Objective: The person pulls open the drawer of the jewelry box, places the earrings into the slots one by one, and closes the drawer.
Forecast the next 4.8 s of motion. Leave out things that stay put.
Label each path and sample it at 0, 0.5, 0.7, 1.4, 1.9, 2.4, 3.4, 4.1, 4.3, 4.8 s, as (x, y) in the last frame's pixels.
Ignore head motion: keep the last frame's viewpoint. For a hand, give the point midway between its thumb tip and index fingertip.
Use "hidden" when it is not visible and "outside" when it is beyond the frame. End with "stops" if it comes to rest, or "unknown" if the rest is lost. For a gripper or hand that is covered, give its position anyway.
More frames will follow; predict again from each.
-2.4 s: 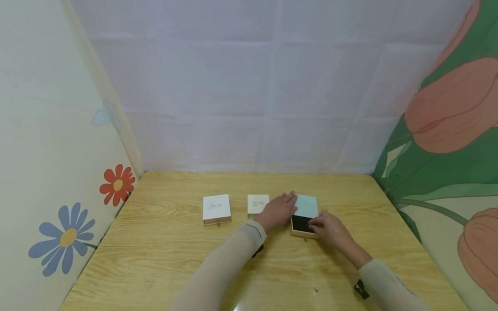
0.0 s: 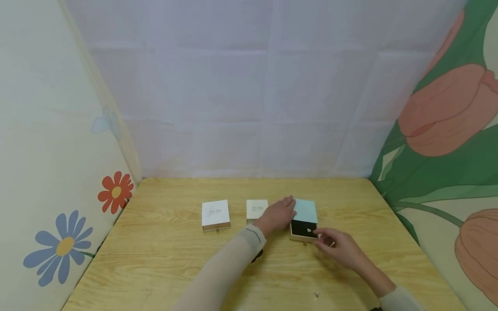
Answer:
small silver earring: (317, 295) (317, 295) (317, 295) (317, 295) (317, 295) (316, 294) (315, 293) (315, 282) (313, 279) (313, 275)
right hand: (319, 242) (317, 255) (317, 259) (318, 277) (318, 284) (319, 290) (319, 295) (318, 287) (317, 285) (316, 280)

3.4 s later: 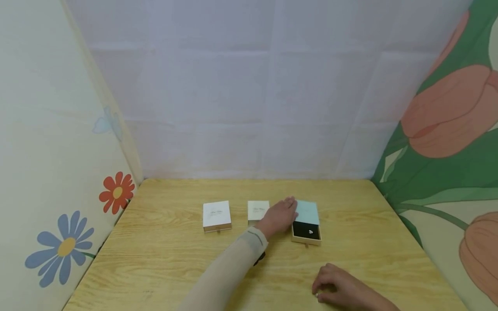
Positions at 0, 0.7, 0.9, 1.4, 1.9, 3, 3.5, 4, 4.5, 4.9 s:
small silver earring: (317, 295) (317, 285) (315, 282) (315, 277) (311, 270) (307, 240) (306, 233) (303, 229) stops
right hand: (321, 298) (320, 289) (319, 287) (318, 282) (315, 275) (312, 243) (310, 236) stops

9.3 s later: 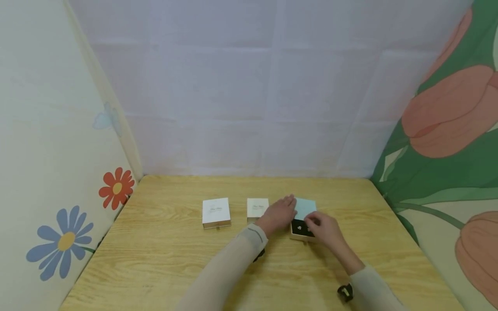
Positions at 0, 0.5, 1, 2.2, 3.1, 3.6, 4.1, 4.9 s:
right hand: (310, 222) (316, 221) (316, 235) (310, 244) (306, 245) (306, 243) (306, 241) (307, 239)

